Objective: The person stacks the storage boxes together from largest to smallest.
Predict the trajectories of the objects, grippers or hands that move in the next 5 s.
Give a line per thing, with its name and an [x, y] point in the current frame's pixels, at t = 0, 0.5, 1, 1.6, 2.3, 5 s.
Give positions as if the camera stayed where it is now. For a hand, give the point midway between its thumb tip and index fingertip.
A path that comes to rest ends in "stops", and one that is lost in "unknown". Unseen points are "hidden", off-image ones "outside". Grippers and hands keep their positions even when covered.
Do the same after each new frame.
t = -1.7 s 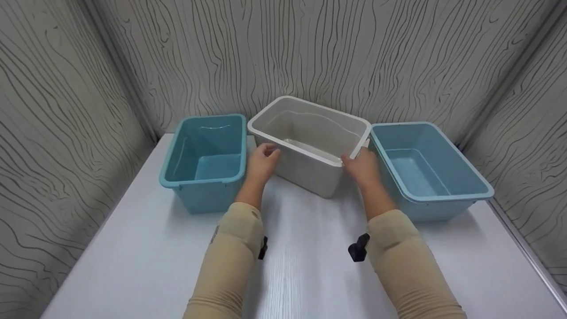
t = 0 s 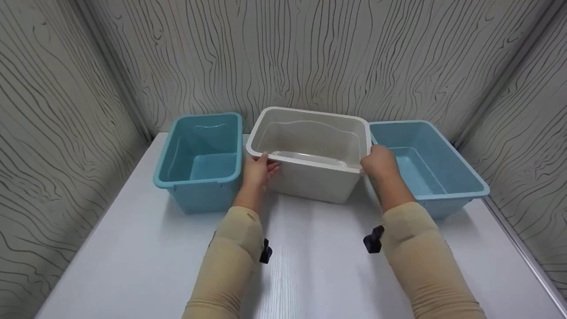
left hand: [270, 160] [274, 167] [273, 174] [273, 179] [266, 181] [405, 205]
right hand: [372, 166] [375, 169] [378, 170] [379, 171] [378, 162] [488, 199]

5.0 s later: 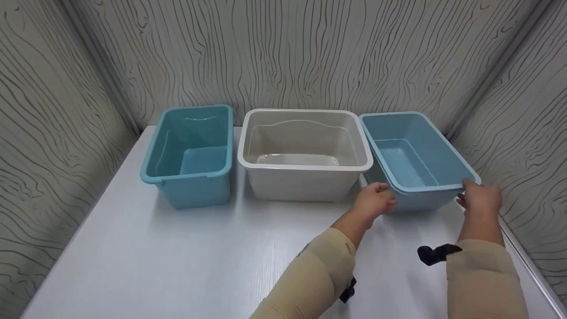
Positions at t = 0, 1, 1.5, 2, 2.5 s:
light blue storage box: [416, 161] [420, 163] [429, 156] [435, 137] hidden
left hand: [397, 197] [406, 197] [412, 193] [416, 181] unknown
right hand: [479, 190] [486, 193] [495, 185] [505, 165] unknown

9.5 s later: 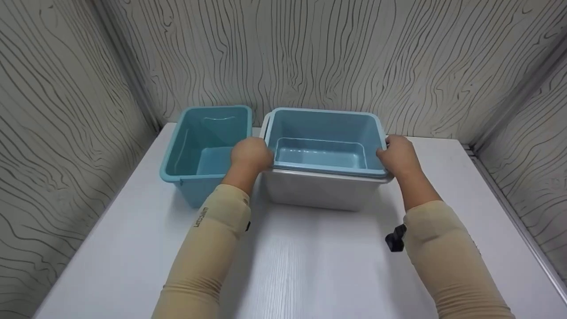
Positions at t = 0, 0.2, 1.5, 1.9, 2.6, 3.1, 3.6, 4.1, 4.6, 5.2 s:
left hand: [272, 165] [271, 166] [266, 152] [234, 148] [180, 156] [171, 177] [175, 179] [175, 182] [171, 180] unknown
right hand: [388, 155] [387, 156] [384, 149] [347, 138] [285, 161] [258, 192] [250, 185] [247, 186] [245, 184] unknown

